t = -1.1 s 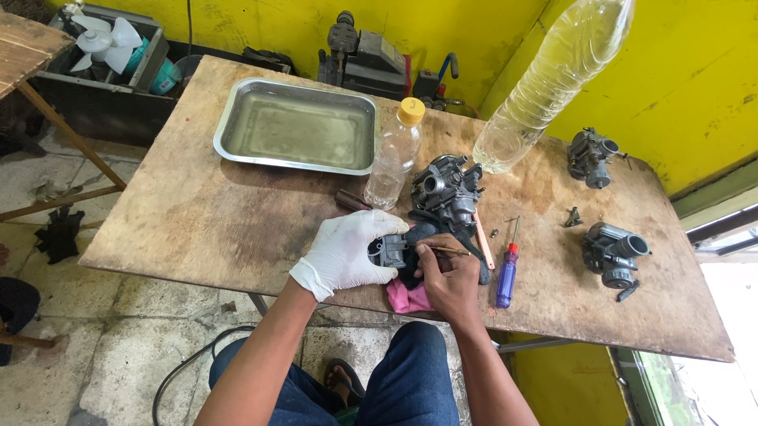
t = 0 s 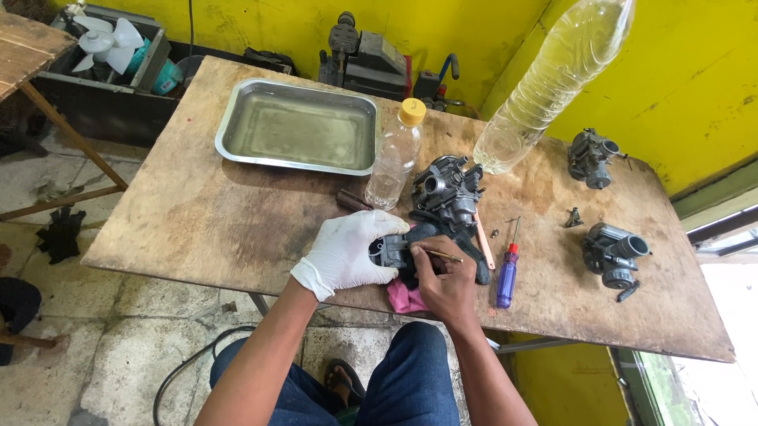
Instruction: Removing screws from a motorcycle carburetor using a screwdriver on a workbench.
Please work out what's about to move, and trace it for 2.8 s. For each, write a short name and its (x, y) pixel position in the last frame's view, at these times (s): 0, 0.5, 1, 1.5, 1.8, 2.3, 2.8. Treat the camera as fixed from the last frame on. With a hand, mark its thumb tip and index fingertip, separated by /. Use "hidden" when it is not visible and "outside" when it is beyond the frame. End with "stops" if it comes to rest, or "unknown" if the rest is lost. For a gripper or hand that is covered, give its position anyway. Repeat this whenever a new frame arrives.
thin brass screwdriver: (441, 254) (457, 247) (470, 256) (464, 262) (446, 269) (441, 272) (432, 272)
right hand: (416, 245)/(413, 244) (431, 244)/(426, 240) (442, 242)/(438, 238) (436, 250)/(434, 242) (422, 259)/(421, 256) (416, 260)/(414, 258) (446, 258)/(432, 246)

